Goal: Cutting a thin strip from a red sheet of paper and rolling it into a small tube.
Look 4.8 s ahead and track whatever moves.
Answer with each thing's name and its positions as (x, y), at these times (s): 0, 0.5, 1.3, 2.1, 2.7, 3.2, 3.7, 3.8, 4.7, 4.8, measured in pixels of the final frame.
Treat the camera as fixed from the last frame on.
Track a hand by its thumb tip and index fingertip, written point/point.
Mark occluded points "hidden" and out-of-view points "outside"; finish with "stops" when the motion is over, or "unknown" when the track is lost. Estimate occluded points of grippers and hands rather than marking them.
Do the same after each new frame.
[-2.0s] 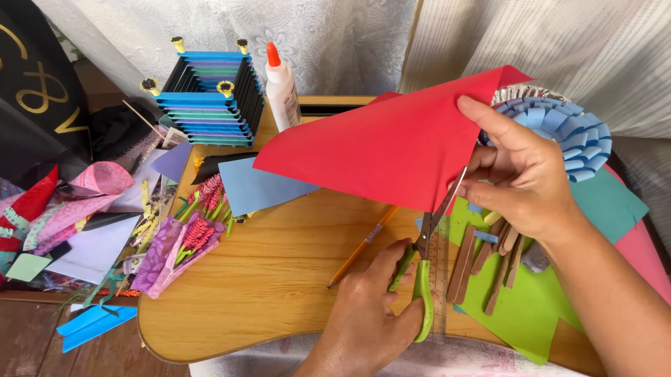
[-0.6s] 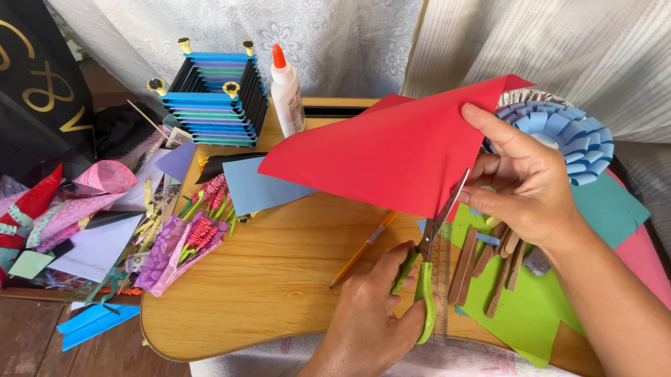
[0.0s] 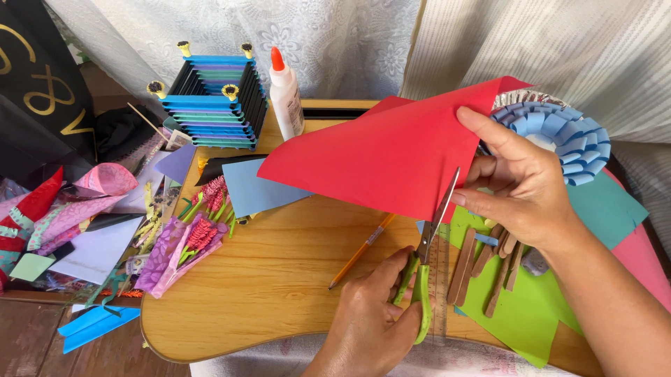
red paper sheet: (390, 157) (390, 159) (384, 161) (373, 179) (366, 186) (368, 186) (367, 186) (367, 186) (363, 206) (360, 210)
green-handled scissors: (423, 254) (421, 256) (420, 259) (417, 282) (422, 271) (423, 269) (423, 269) (423, 269) (425, 280) (428, 279)
left hand: (415, 297)/(429, 262) (415, 299)/(427, 265) (417, 304)/(430, 283) (409, 330)/(421, 289) (427, 311)/(419, 259) (421, 310)/(422, 262) (419, 311)/(428, 273) (420, 312)/(427, 271) (422, 327)/(407, 315) (417, 328)/(400, 285)
right hand: (454, 200)/(465, 113) (450, 202)/(460, 117) (445, 205)/(454, 120) (449, 204)/(428, 138) (445, 219)/(432, 142) (446, 219)/(433, 143) (446, 218)/(433, 143) (445, 219)/(433, 143) (451, 218)/(439, 141) (451, 219)/(437, 144)

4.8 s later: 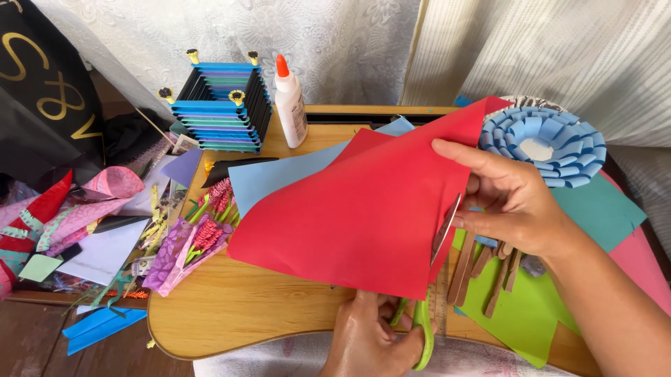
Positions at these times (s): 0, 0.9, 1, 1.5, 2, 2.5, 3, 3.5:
red paper sheet: (363, 212) (363, 207) (363, 207) (362, 208) (360, 211) (346, 230) stops
left hand: (419, 328)/(401, 286) (415, 318)/(411, 314) (419, 317)/(408, 317) (426, 318)/(426, 307) (412, 325)/(416, 325) (416, 328)/(422, 309) (417, 321)/(412, 320) (421, 315)/(421, 294)

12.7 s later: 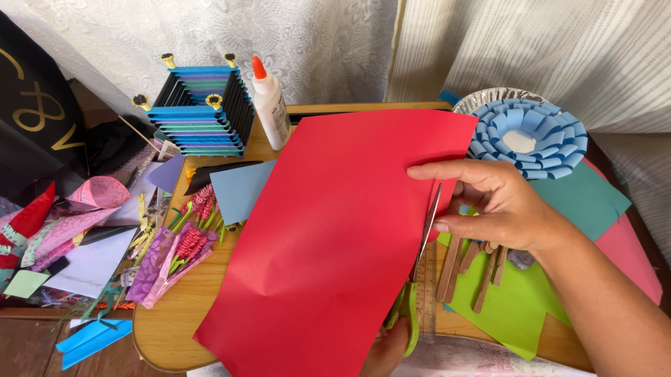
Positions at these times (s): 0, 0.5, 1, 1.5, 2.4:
right hand: (436, 225)/(415, 172) (436, 226)/(416, 174) (450, 216)/(431, 166) (442, 222)/(421, 172) (440, 222)/(421, 171)

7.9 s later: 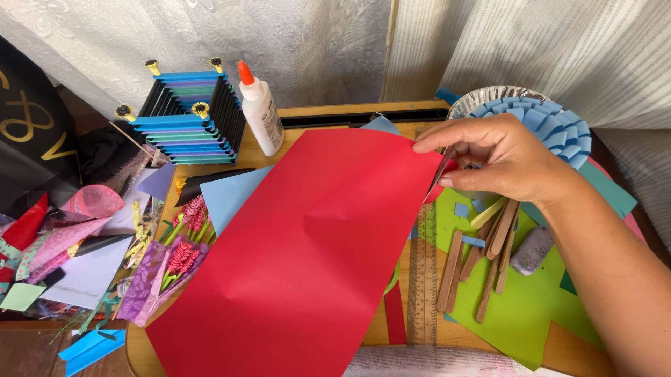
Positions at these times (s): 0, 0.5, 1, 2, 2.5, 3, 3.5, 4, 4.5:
red paper sheet: (299, 257) (298, 257) (317, 273) (317, 273) (317, 273) (294, 244) (314, 263) stops
green-handled scissors: hidden (417, 266) (361, 348) (322, 170) (308, 193) stops
thin red paper strip: (411, 232) (442, 177) (456, 169) (419, 162) (318, 118) (286, 120) (303, 145) (318, 156) (327, 168)
orange pencil: hidden hidden hidden hidden hidden (374, 225) (390, 273) (431, 257) (431, 257)
right hand: (442, 182)/(419, 147) (453, 174)/(423, 142) (477, 143)/(441, 119) (450, 79)/(484, 64) (437, 191)/(432, 186) (367, 261)/(360, 251) (392, 255)/(390, 256) (425, 214)/(400, 201) (383, 193)/(370, 166)

